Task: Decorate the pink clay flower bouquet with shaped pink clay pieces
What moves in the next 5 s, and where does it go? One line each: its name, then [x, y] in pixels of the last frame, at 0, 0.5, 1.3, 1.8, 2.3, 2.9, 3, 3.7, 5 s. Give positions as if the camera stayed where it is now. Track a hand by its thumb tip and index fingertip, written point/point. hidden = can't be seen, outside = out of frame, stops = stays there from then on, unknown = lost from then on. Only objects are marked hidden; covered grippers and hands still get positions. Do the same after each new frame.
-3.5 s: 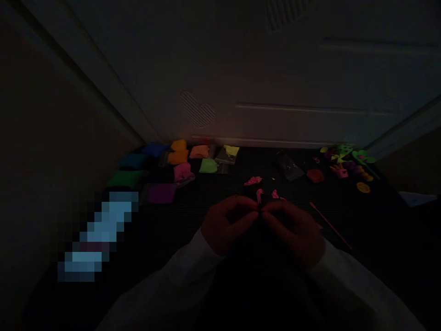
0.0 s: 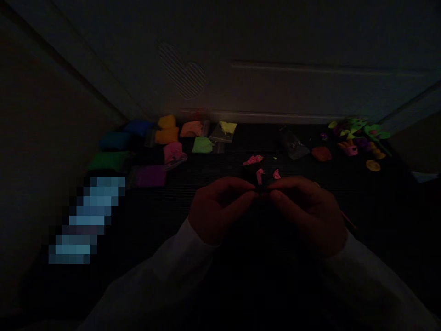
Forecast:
small black clay piece: [262, 189] [261, 188] [264, 196] [267, 198] [267, 200] [266, 199] stops
left hand: [255, 196]/[254, 189] [252, 196]/[252, 189] [255, 204]/[261, 198] [257, 207]/[264, 196] [258, 208]/[263, 200] [257, 208]/[260, 199] [257, 209]/[261, 199] [260, 207]/[258, 203] [259, 202]/[254, 196]
right hand: [272, 197]/[268, 189] [270, 197]/[269, 190] [270, 203]/[267, 196] [274, 208]/[268, 201] [275, 212]/[268, 204] [274, 210]/[269, 202] [273, 209]/[269, 202] [274, 215]/[267, 203] [273, 214]/[269, 202]

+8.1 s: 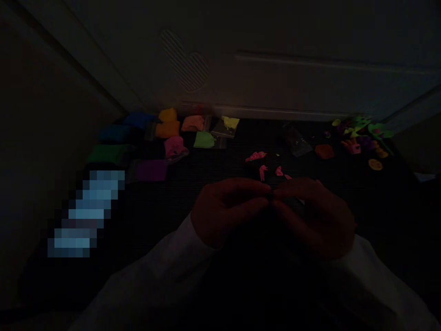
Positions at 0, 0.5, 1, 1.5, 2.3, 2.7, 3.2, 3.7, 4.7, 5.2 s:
pink clay flower bouquet in black wrap: [262, 167] [262, 167] [262, 167] [261, 169] [256, 166] [261, 163] [271, 162] [267, 166] [260, 169] [259, 169]
small black clay piece: [271, 195] [270, 196] [262, 186] [256, 182] [253, 179] [251, 178] [251, 176] [251, 174] [253, 175] [256, 177]
left hand: [267, 203]/[269, 190] [266, 204]/[269, 193] [260, 193]/[257, 183] [257, 185]/[251, 176] [254, 178]/[245, 174] [252, 178]/[242, 174] [251, 179]/[243, 173] [249, 177]/[243, 170] [251, 177]/[248, 173] [255, 182]/[248, 174]
right hand: [275, 207]/[273, 197] [275, 208]/[273, 198] [280, 182]/[282, 168] [264, 178]/[266, 173] [258, 185]/[265, 168] [262, 182]/[271, 165] [266, 182]/[275, 166] [268, 181]/[270, 167] [265, 185]/[263, 172] [264, 186]/[262, 173]

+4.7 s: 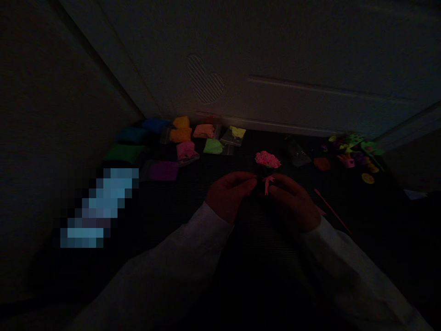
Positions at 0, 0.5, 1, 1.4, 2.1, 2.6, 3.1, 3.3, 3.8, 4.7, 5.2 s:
small black clay piece: [259, 179] [262, 181] [262, 181] [259, 177] [255, 177] [257, 177] [257, 177] [258, 176] [260, 176] [252, 170] [250, 169]
left hand: [258, 181]/[254, 177] [261, 185]/[255, 178] [262, 185]/[256, 177] [259, 181]/[254, 176] [256, 179]/[252, 173] [256, 180]/[251, 173] [255, 179]/[252, 173] [253, 178]/[251, 173] [259, 184]/[254, 172] [252, 176]/[247, 167] [250, 174]/[246, 166]

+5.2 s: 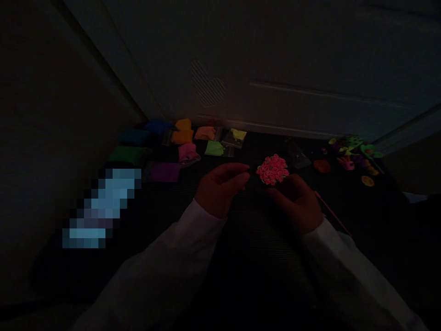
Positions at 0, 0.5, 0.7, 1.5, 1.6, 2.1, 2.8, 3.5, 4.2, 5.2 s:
small black clay piece: [251, 171] [253, 175] [238, 164] [253, 180] [253, 182] [271, 231] [265, 239] [261, 245] [260, 244] [266, 212]
left hand: [251, 176]/[246, 168] [252, 177]/[249, 173] [240, 167]/[237, 163] [251, 186]/[251, 176] [251, 186]/[251, 180] [264, 241]/[266, 221] [240, 188]/[242, 188] [263, 250]/[252, 249] [259, 247]/[260, 247] [270, 223]/[267, 196]
right hand: [268, 191]/[274, 181] [275, 187]/[272, 177] [268, 190]/[269, 181] [272, 187]/[271, 182] [274, 185]/[275, 177] [282, 265]/[276, 235] [273, 239]/[269, 227] [264, 251]/[260, 243] [268, 254]/[261, 240] [274, 217]/[268, 212]

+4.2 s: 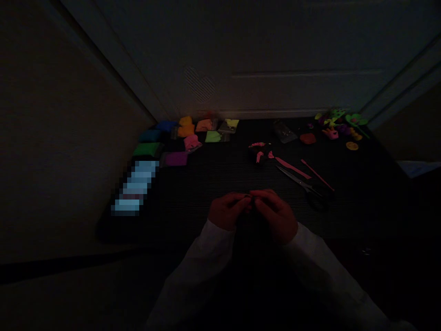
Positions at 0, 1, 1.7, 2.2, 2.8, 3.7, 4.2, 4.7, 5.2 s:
small black clay piece: [251, 197] [254, 173] [252, 174] [252, 174] hidden hidden hidden hidden hidden
left hand: [250, 199]/[252, 201] [256, 179]/[255, 163] [253, 176]/[252, 169] [253, 176]/[255, 168] [252, 176]/[254, 167] [243, 165]/[240, 163] [241, 161]/[233, 169] [244, 164]/[245, 165] [248, 169]/[246, 160]
right hand: [257, 202]/[251, 193] [259, 175]/[255, 173] [256, 179]/[253, 171] [255, 181]/[254, 177] [256, 182]/[246, 172] [265, 174]/[258, 167] stops

